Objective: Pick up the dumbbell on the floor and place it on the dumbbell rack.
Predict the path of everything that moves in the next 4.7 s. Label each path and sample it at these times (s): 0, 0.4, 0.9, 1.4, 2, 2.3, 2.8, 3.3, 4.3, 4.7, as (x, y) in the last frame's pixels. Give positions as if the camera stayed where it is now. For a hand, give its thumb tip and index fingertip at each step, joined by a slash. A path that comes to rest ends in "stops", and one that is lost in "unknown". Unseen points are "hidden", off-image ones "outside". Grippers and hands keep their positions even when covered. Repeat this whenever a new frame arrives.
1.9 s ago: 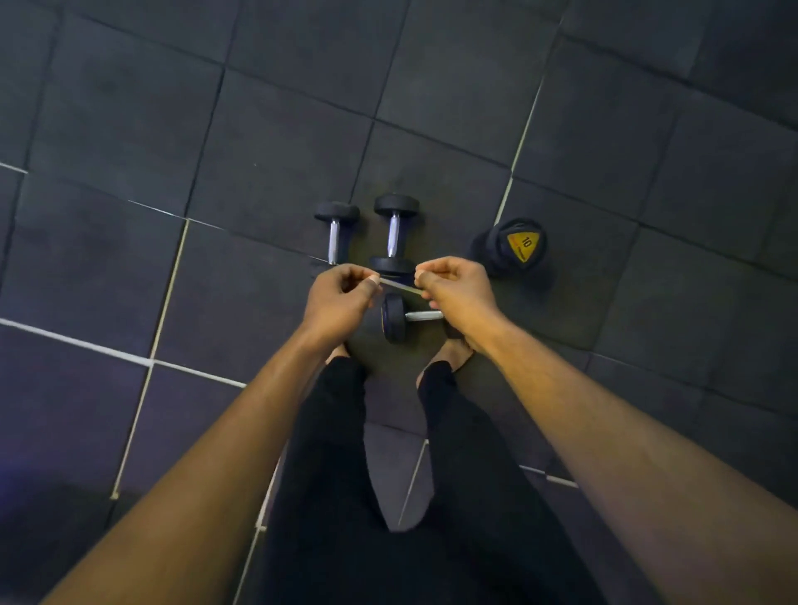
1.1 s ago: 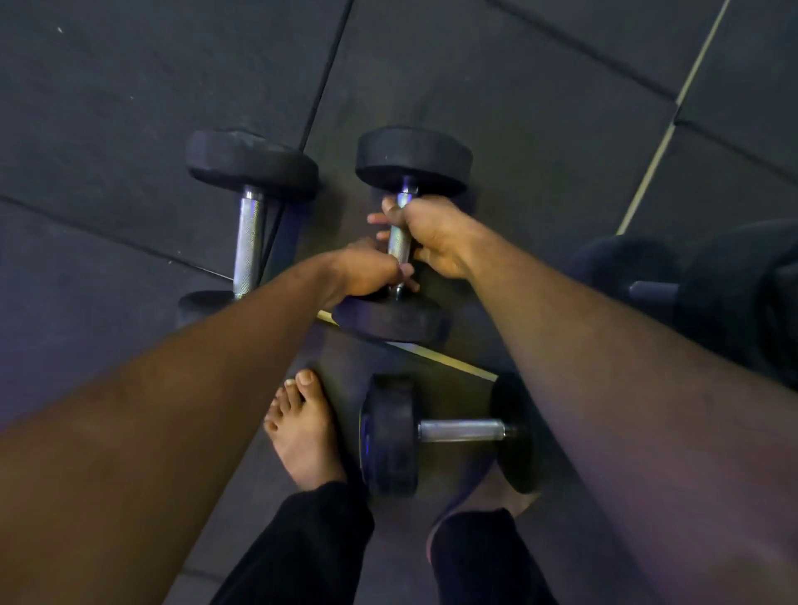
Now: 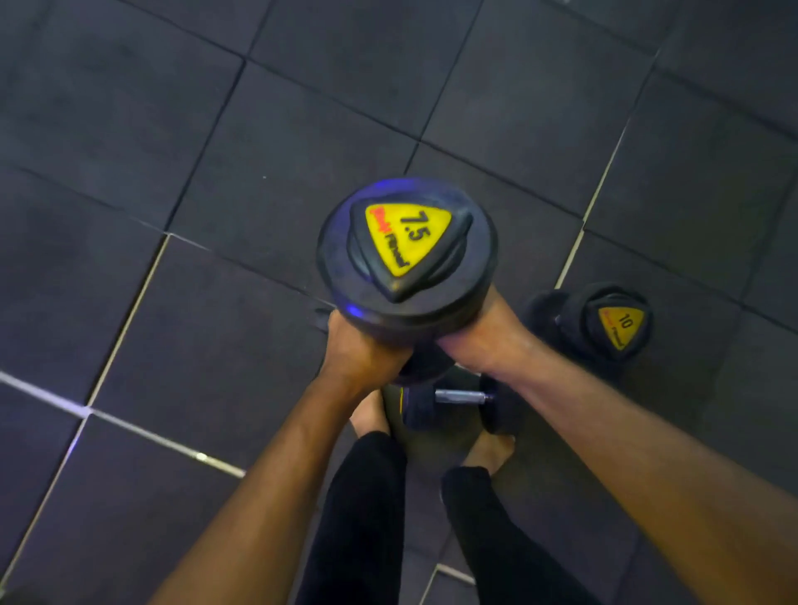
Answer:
black 7.5 dumbbell: (409, 274) outside hidden hidden hidden hidden hidden hidden hidden hidden
left hand: (418, 316)/(411, 308) outside unknown
right hand: (414, 306)/(408, 272) outside/(154, 582) unknown

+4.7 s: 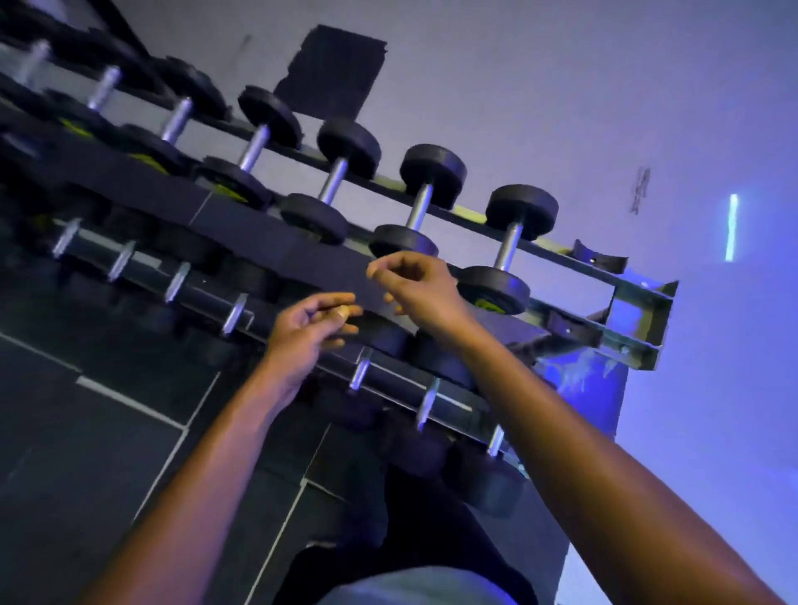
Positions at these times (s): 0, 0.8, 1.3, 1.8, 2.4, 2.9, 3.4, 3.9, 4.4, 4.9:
left hand: (343, 317)/(352, 302) outside outside outside outside outside outside outside outside outside
right hand: (379, 274)/(375, 277) outside outside outside outside outside outside outside outside outside

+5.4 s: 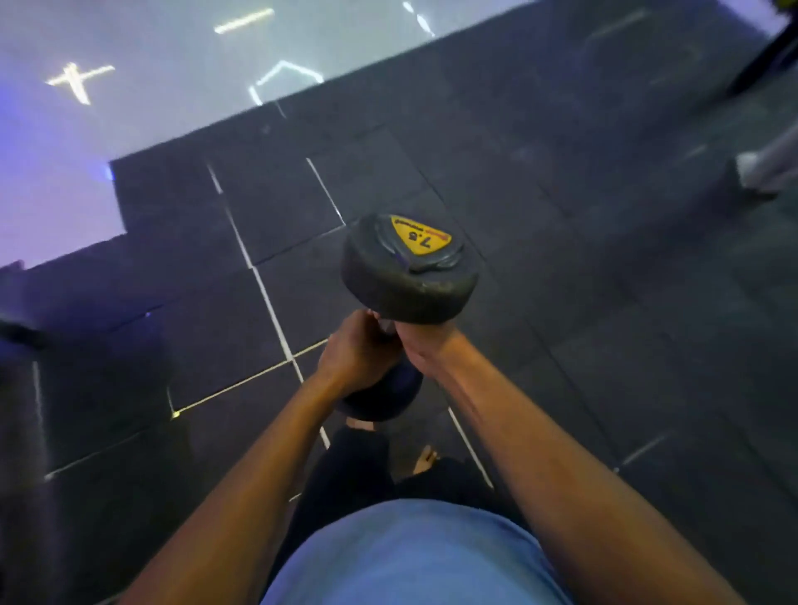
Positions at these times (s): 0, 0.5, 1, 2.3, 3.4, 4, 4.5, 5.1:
black 7.5 dumbbell: (397, 312) outside outside outside outside outside outside hidden
left hand: (397, 338)/(387, 337) outside/(14, 357) outside outside outside outside outside outside
right hand: (368, 314)/(373, 310) outside outside outside outside outside outside outside

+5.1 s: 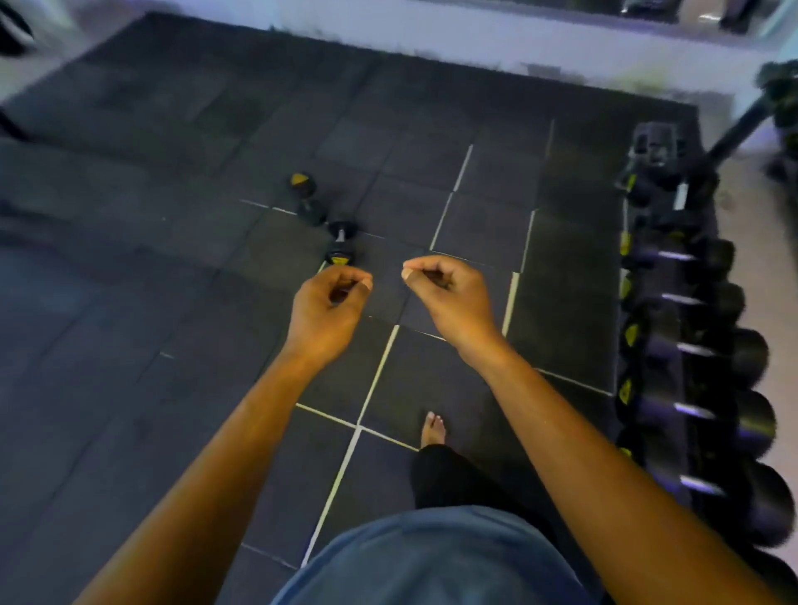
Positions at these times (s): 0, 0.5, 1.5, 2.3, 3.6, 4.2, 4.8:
black 10 dumbbell: (340, 241) (340, 241) (340, 241) (340, 241) (323, 119) outside outside
left hand: (365, 284)/(370, 284) (332, 191)/(334, 196) (328, 160)/(327, 159) (341, 245)/(339, 247) (323, 129)/(323, 130) (360, 12)/(357, 13) outside
right hand: (410, 273)/(407, 269) (358, 182)/(356, 182) (342, 155)/(339, 155) (335, 233)/(339, 239) (312, 103)/(314, 108) outside outside

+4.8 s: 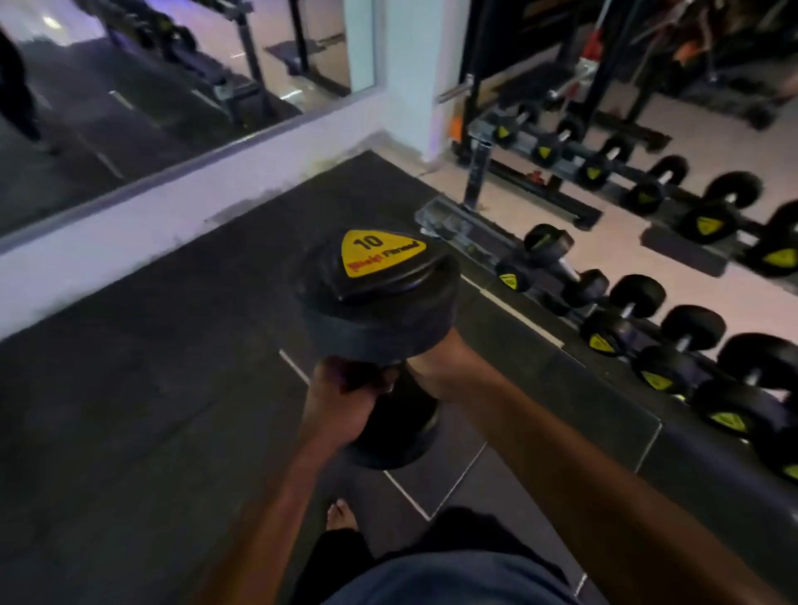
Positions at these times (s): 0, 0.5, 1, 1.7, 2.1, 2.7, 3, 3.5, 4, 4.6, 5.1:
black 10 dumbbell: (384, 347) (433, 206) (452, 155) (460, 193) (460, 212) (462, 208) (462, 208) (462, 208) hidden hidden hidden
left hand: (397, 381)/(388, 372) (429, 234)/(422, 235) (453, 168)/(454, 168) (458, 199)/(456, 201) (460, 214)/(456, 215) (453, 182)/(456, 182) (444, 148)/(445, 150) (388, 137)/(387, 139) (359, 290)/(361, 288) (328, 543)/(328, 540) outside
right hand: (372, 338)/(381, 326) (437, 170)/(429, 190) (455, 145)/(452, 151) (459, 184)/(461, 185) (462, 207)/(464, 216) (467, 180)/(463, 184) (457, 146)/(455, 150) (395, 138)/(391, 140) (346, 260)/(343, 263) (299, 499)/(295, 503) outside

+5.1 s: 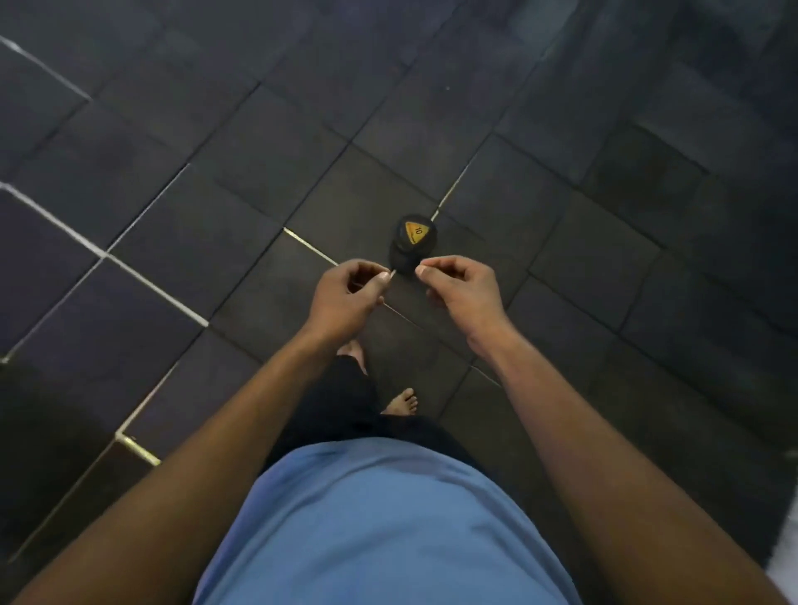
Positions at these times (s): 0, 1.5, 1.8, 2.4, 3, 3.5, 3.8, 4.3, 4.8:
black 10 dumbbell: (413, 242) (403, 233) (388, 221) (394, 222) (393, 222) (357, 206) (309, 167) (217, 313) outside
left hand: (386, 274)/(389, 275) (397, 223)/(391, 233) (374, 200)/(380, 220) (376, 220)/(385, 224) (403, 221)/(395, 225) (376, 206)/(368, 208) (343, 148)/(336, 160) (278, 278)/(293, 272) outside
right hand: (422, 270)/(422, 266) (401, 220)/(406, 204) (381, 199)/(387, 197) (391, 221)/(391, 224) (383, 214)/(387, 218) (364, 201)/(357, 197) (323, 150)/(300, 142) (256, 294)/(230, 313) outside

